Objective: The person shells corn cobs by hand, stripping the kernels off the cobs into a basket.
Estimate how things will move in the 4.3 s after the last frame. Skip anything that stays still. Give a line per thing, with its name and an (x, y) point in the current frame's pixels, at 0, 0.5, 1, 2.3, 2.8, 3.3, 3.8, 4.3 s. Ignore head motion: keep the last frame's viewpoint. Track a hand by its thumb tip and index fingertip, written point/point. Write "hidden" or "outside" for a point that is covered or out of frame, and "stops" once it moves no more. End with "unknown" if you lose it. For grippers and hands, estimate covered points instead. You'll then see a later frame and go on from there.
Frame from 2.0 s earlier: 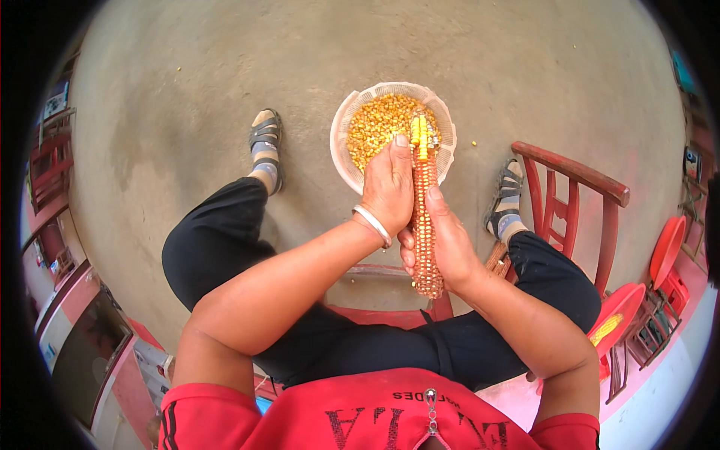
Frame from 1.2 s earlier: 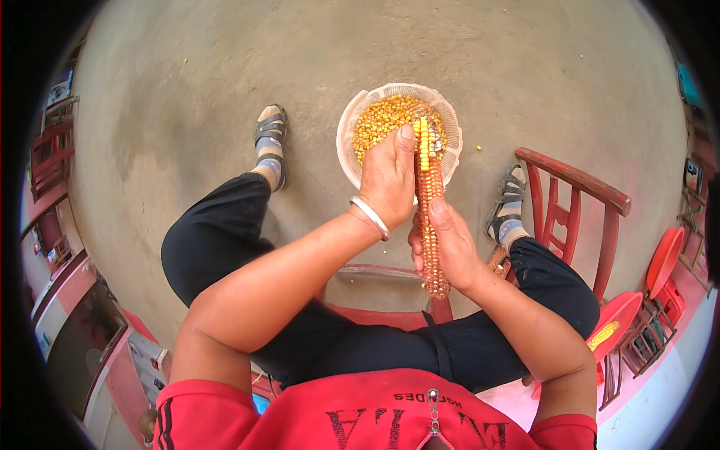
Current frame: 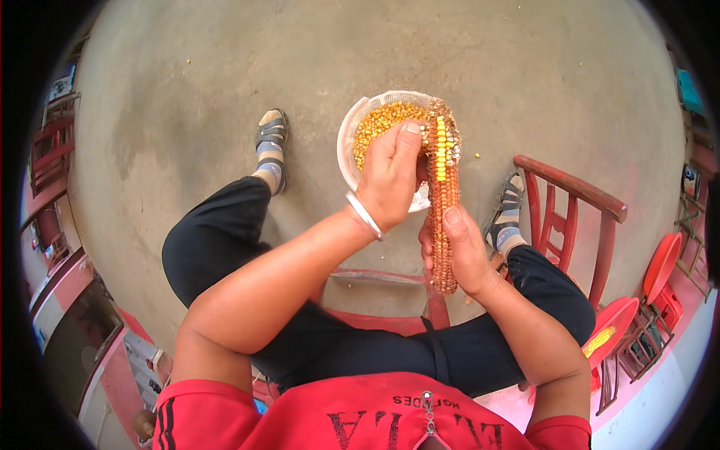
left hand: (417, 126)/(432, 149) (417, 114)/(430, 145) (429, 121)/(436, 144) (437, 134)/(436, 128) (423, 141)/(427, 125) (424, 138)/(421, 142) (428, 143)/(423, 148) (422, 141)/(420, 149)
right hand: (451, 206)/(429, 218) (440, 205)/(435, 215) (443, 202)/(438, 210) (456, 194)/(436, 202) (448, 192)/(441, 206) (439, 202)/(446, 205) (442, 203)/(451, 205) (440, 206)/(445, 212)

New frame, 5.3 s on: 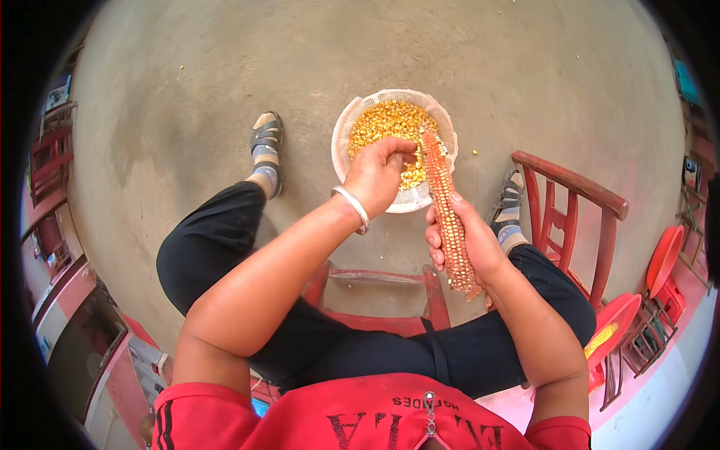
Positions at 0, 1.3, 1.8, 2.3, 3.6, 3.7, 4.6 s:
reddish, mostly shelled corn cob: (448, 214) (382, 218) (274, 220) (214, 308) (496, 283) (495, 286) (545, 382)
left hand: (400, 156)/(406, 144) (387, 180)/(407, 188) (226, 171)/(276, 166) (188, 305)/(196, 303) (468, 385)/(473, 362) (473, 380)/(477, 358) (503, 401)/(506, 399)
right hand: (455, 193)/(432, 220) (474, 158)/(479, 154) (423, 204)/(432, 206) (394, 296)/(406, 291) (490, 305)/(497, 302) (500, 307)/(505, 307) (598, 353)/(595, 358)

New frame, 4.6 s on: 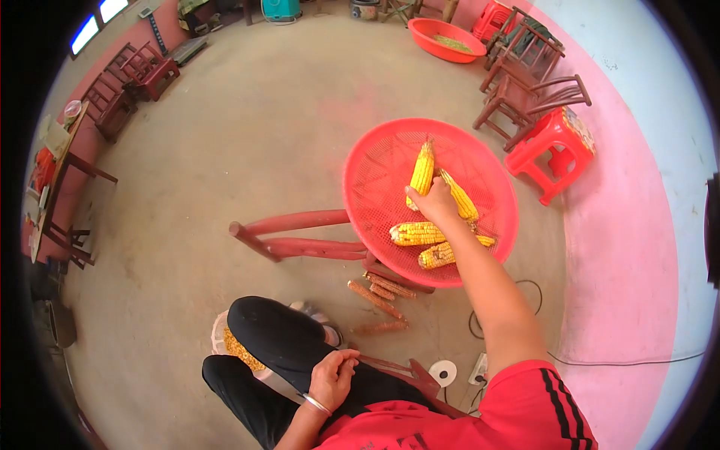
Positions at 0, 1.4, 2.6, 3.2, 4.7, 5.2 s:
full yellow ear of corn: (421, 175) (225, 437) outside outside stops
left hand: (349, 361)/(355, 356) outside outside outside outside outside
right hand: (411, 192)/(433, 186) outside/(212, 447) outside outside outside outside

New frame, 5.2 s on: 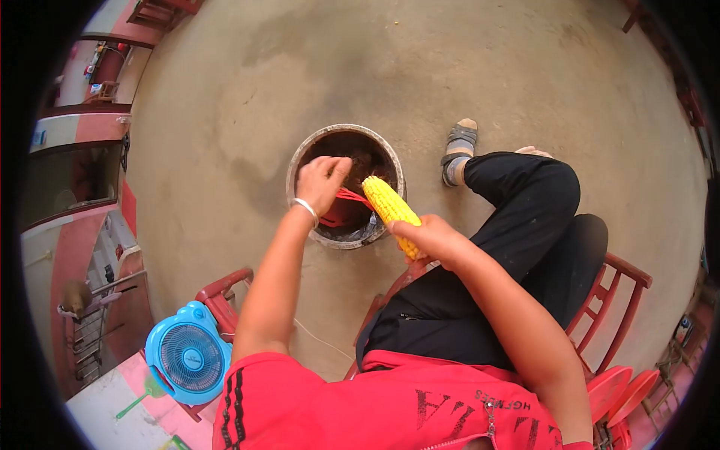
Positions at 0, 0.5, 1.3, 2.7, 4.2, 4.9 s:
full yellow ear of corn: (395, 216) (397, 211) (535, 267) (536, 247) stops
left hand: (349, 163)/(335, 166) (367, 172)/(352, 167) (500, 289)/(492, 262) (538, 270)/(524, 267) (543, 269)/(528, 264) (546, 266)/(530, 265)
right hand: (389, 227)/(400, 243) (399, 212)/(396, 228) (597, 240)/(571, 208) (561, 212)/(546, 210) stops

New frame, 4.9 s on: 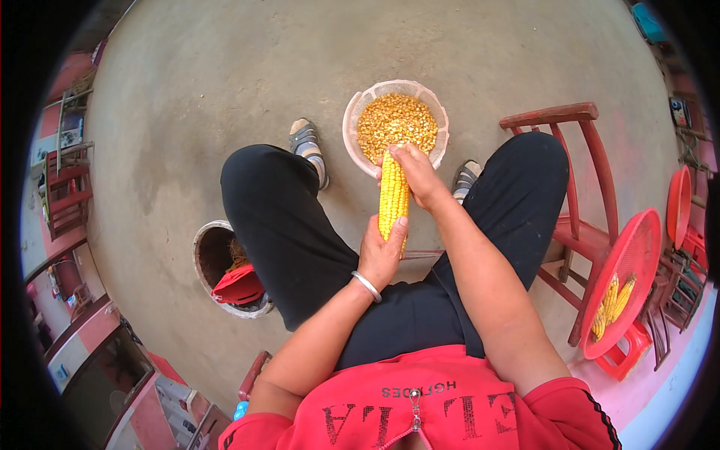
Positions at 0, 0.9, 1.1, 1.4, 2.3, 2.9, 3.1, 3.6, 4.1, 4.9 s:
right hand: (398, 143)/(384, 153) (402, 143)/(384, 144) (400, 139)/(381, 145) (415, 132)/(390, 147) (402, 142)/(384, 148) (399, 140)/(383, 146) (392, 148)/(381, 147) (395, 160)/(383, 144) (392, 154)/(380, 147) (387, 151)/(385, 159)

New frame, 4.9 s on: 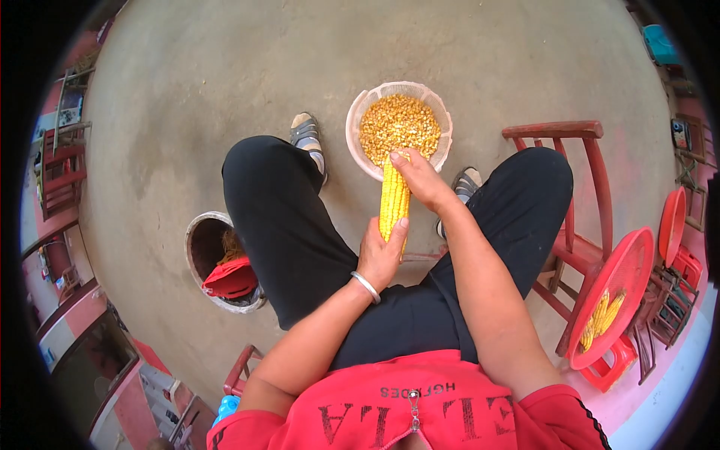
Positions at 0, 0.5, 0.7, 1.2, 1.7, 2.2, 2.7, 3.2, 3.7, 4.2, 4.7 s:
full yellow ear of corn: (395, 204) (394, 201) (393, 201) (395, 203) (391, 204) (393, 206) (396, 205) (396, 207) (401, 204) (413, 195) (426, 180)
left hand: (405, 219)/(397, 230) (397, 212)/(400, 222) (393, 212)/(402, 221) (396, 212)/(402, 222) (393, 213)/(400, 221) (397, 216)/(401, 224) (401, 216)/(402, 230) (405, 220)/(400, 233) (402, 213)/(408, 220) (368, 149)/(351, 150) (400, 134)/(392, 145)
right hand: (393, 153)/(390, 161) (409, 140)/(387, 147) (402, 150)/(386, 146) (405, 146)/(389, 148) (398, 156)/(387, 148) (395, 158)/(386, 153) (400, 151)/(388, 150) (393, 150)/(390, 158) (419, 152)/(391, 163) (381, 184)/(401, 157) (392, 165)/(413, 149)

